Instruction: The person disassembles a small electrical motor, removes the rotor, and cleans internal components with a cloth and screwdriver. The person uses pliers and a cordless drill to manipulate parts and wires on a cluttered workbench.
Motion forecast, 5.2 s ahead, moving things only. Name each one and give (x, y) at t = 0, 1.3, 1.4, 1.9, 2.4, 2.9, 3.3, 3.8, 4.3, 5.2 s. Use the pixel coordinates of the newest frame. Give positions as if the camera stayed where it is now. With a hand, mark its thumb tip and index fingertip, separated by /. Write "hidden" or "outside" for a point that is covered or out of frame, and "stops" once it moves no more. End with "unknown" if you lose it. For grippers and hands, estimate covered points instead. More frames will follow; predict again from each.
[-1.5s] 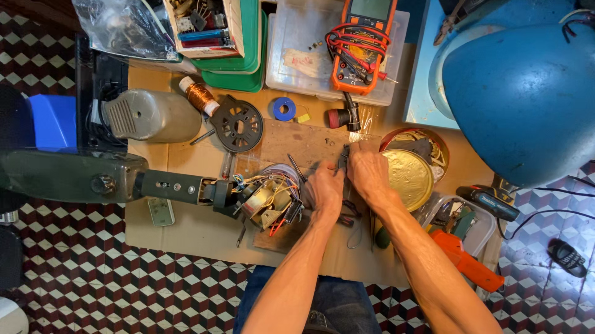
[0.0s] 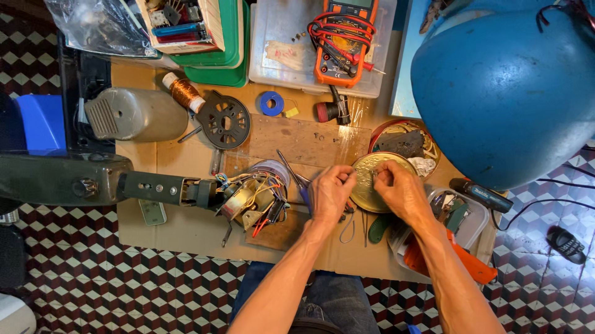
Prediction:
round gold tin lid: (382, 182) (379, 182) (378, 182) (378, 183) (401, 157) (431, 152) (441, 155) stops
metal motor end cover with gearbox: (248, 201) (248, 201) (248, 201) (248, 201) (248, 201) (248, 201) (248, 201) (248, 201) (248, 201) (289, 194)
fan motor body with wiring: (265, 186) (265, 186) (265, 186) (265, 186) (265, 186) (265, 186) (265, 186) (265, 186) (265, 186) (288, 200)
left hand: (354, 177)/(349, 171) (319, 140)/(315, 131) (319, 139)/(316, 132) (323, 143)/(319, 132) (321, 138)/(317, 135) (411, 125)/(412, 126) (435, 196)/(427, 195) (401, 227)/(404, 218) (284, 252)/(297, 234) (262, 226)/(286, 176)
right hand: (379, 181)/(382, 173) (394, 181)/(401, 176) (408, 184)/(422, 179) (414, 172)/(417, 169) (446, 152)/(447, 152) (450, 230)/(459, 218) (445, 266)/(458, 255) (414, 312)/(429, 299) outside/(386, 327) (307, 299)/(325, 275)

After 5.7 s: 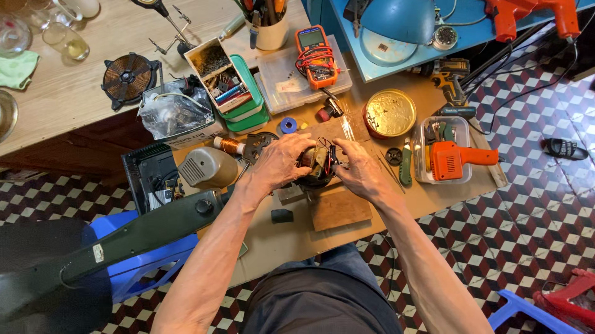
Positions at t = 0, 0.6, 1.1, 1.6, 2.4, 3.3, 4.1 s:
small black capacitor with wires: hidden (339, 161) (349, 148) (367, 162) (387, 198) (389, 186) (381, 186)
left hand: (307, 171)/(313, 141) (317, 166)/(311, 131) (297, 177)/(278, 151) (305, 195)/(296, 187) (320, 167)/(323, 165) (336, 171)/(335, 172) (327, 170)/(330, 168)
right hand: (335, 167)/(336, 138) (346, 169)/(352, 148) (342, 158)/(340, 135) (357, 162)/(357, 152) (383, 202)/(385, 184) (378, 191)/(382, 174) (374, 195)/(377, 175)

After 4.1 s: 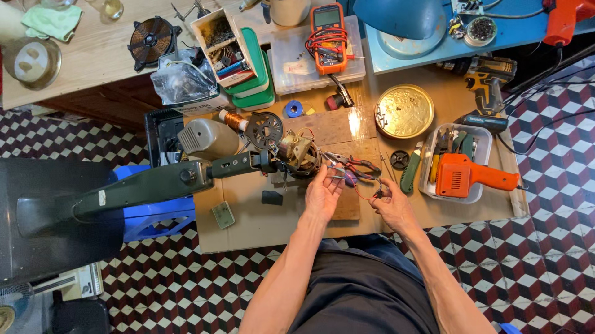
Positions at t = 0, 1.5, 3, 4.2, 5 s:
small black capacitor with wires: (382, 193) (347, 175) (359, 177) (379, 161) (378, 148)
left hand: (324, 167)/(329, 164) (334, 171)/(337, 172) (336, 169)/(341, 170) (336, 163)/(340, 164) (337, 163)/(341, 164)
right hand: (371, 201)/(382, 179) (344, 171)/(345, 172) (381, 169)/(374, 166) (373, 167)/(374, 157) (368, 155)/(380, 144)

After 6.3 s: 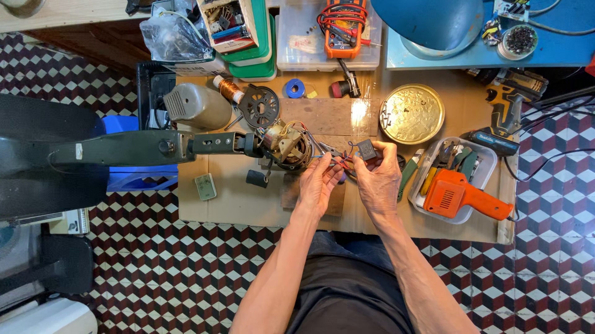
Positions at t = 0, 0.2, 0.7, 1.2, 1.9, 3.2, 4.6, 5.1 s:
left hand: (326, 156)/(328, 158) (326, 156)/(329, 158) (324, 155)/(329, 157) (343, 147)/(358, 147) (346, 143)/(356, 143) (292, 156)/(266, 127) (280, 168)/(283, 136) (281, 168)/(283, 139)
right hand: (356, 156)/(371, 147) (355, 157)/(372, 146) (355, 156)/(373, 148) (349, 157)/(362, 143) (350, 156)/(368, 137) (321, 174)/(329, 154) (268, 156)/(298, 124) (269, 159)/(295, 124)

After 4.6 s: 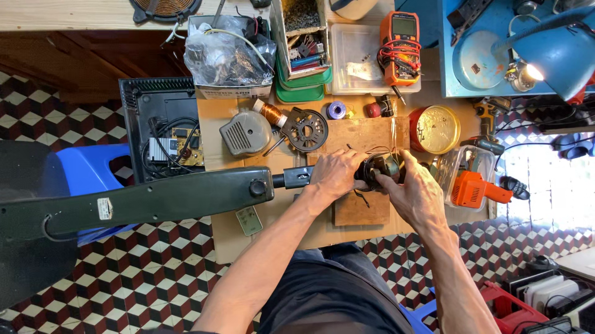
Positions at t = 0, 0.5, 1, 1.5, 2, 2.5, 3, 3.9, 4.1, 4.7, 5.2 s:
fan motor body with wiring: (374, 173) (375, 174) (373, 174) (371, 171) (372, 168) (370, 159) (368, 158) (372, 160) (370, 162) (372, 159) (379, 166)
left hand: (365, 188)/(367, 157) (363, 187)/(362, 160) (363, 189)/(361, 162) (366, 185)/(363, 154) (355, 151)/(362, 141) (350, 144)/(355, 132) (350, 145)/(354, 138) (357, 153)/(364, 146) (349, 149)/(355, 142) (354, 152)/(351, 153) (385, 192)/(392, 147)
right hand: (380, 180)/(406, 149) (385, 183)/(409, 150) (386, 179)/(411, 152) (388, 185)/(415, 151) (392, 188)/(421, 154) (385, 182)/(415, 154) (379, 187)/(408, 162) (387, 188)/(413, 166) (385, 189)/(413, 167) (385, 186)/(414, 167) (380, 188)/(412, 170)

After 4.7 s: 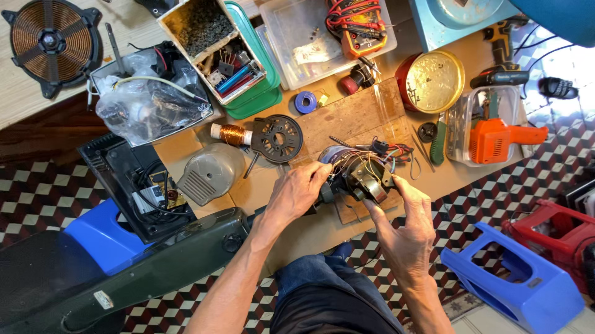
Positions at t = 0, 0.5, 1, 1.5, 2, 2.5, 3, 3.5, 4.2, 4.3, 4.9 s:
metal motor end cover with gearbox: (369, 178) (371, 189) (384, 179) (391, 180) (371, 172) (372, 174) (366, 174) (367, 177) (347, 155) (329, 143) (319, 110)
fan motor body with wiring: (350, 173) (351, 185) (368, 182) (377, 182) (360, 178) (362, 181) (358, 181) (358, 184) (353, 178) stops
left hand: (327, 168)/(326, 166) (372, 213)/(362, 164) (387, 202)/(376, 156) (397, 196)/(380, 155) (395, 202)/(385, 148) (399, 203)/(388, 151) (399, 208)/(382, 158) (393, 208)/(387, 158) (334, 151)/(333, 144) (306, 135)/(320, 141) (295, 98)/(317, 129)
right hand: (370, 205)/(398, 178) (362, 215)/(394, 187) (414, 192)/(418, 173) (400, 179)/(401, 160) (371, 167)/(372, 150) (364, 169)/(373, 149) (360, 166)/(367, 149) (352, 164)/(362, 145) (415, 177)/(412, 146) (411, 183)/(405, 159) (414, 194)/(409, 181)

